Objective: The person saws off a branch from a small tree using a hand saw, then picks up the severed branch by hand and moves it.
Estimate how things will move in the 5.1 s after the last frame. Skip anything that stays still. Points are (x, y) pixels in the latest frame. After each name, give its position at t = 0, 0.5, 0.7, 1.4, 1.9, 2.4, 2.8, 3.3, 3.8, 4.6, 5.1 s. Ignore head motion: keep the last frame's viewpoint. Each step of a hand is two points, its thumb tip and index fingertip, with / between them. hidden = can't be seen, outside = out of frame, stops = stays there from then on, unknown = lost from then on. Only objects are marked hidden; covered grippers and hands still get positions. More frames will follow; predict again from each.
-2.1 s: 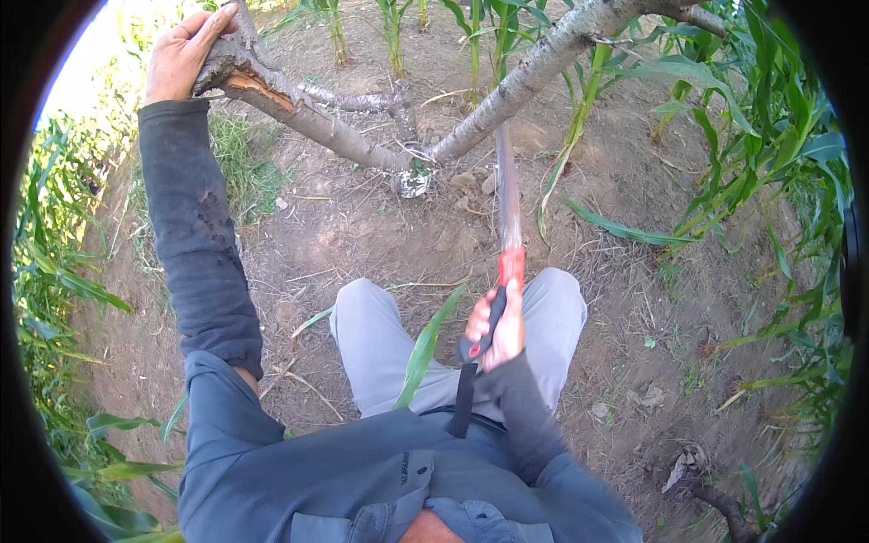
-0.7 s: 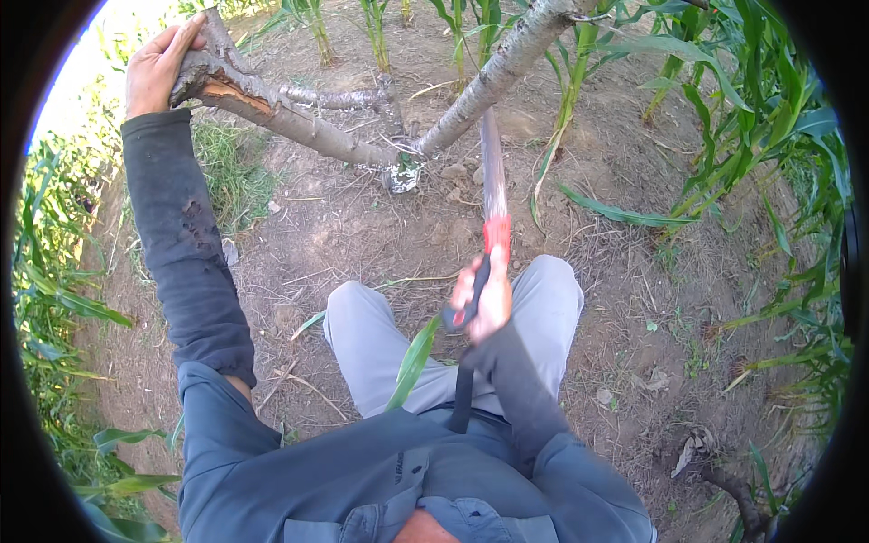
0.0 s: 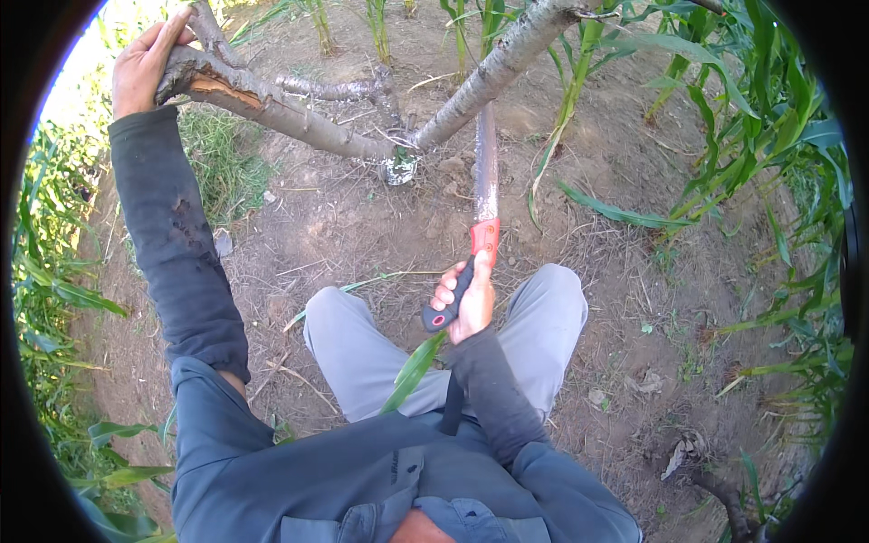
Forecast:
hand saw with red and black handle: (485, 225) (490, 201) (490, 155) (497, 158) (494, 138) (488, 169) (488, 155) (486, 215) (486, 242) (486, 236) (487, 226)
right hand: (490, 252)/(462, 267) (491, 225)/(468, 241) (491, 173)/(467, 189) (501, 181)/(478, 198) (502, 151)/(476, 165) (489, 187)/(465, 204) (488, 171)/(465, 188) (484, 242)/(462, 258) (491, 265)/(464, 284) (488, 255)/(464, 273) (494, 253)/(468, 276)

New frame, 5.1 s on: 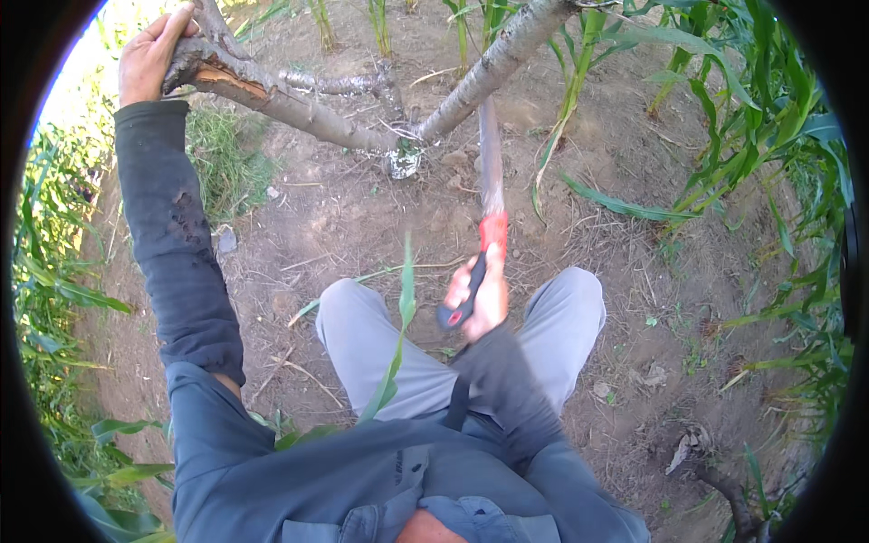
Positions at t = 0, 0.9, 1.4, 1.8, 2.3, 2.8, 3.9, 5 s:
hand saw with red and black handle: (494, 217) (500, 209) (498, 153) (504, 133) (492, 154) (494, 196) (497, 130) (499, 230)
left hand: (185, 13)/(191, 20) (188, 15)/(193, 23) (193, 13)/(197, 25) (205, 6)/(210, 18) (198, 10)/(198, 23) (185, 16)/(190, 24) (197, 9)/(202, 20) (191, 11)/(193, 27)
right hand: (500, 245)/(475, 267) (504, 243)/(483, 240) (500, 173)/(477, 187) (511, 152)/(488, 163) (496, 173)/(475, 189) (503, 223)/(479, 238) (509, 151)/(486, 165) (508, 263)/(484, 277)

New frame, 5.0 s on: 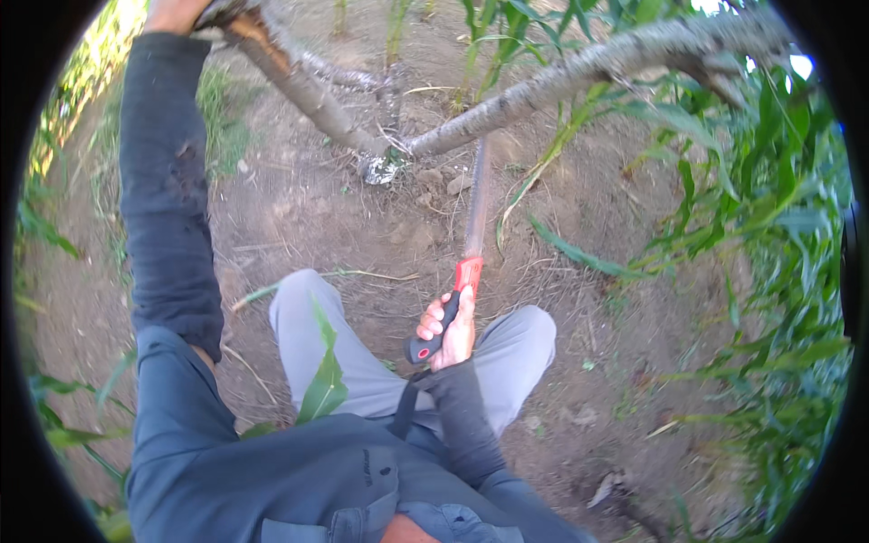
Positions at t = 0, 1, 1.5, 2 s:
hand saw with red and black handle: (470, 261) (475, 222) (471, 220) (467, 224)
right hand: (473, 294)/(447, 303) (469, 244)/(443, 252) (463, 242)/(441, 254) (459, 245)/(435, 256)

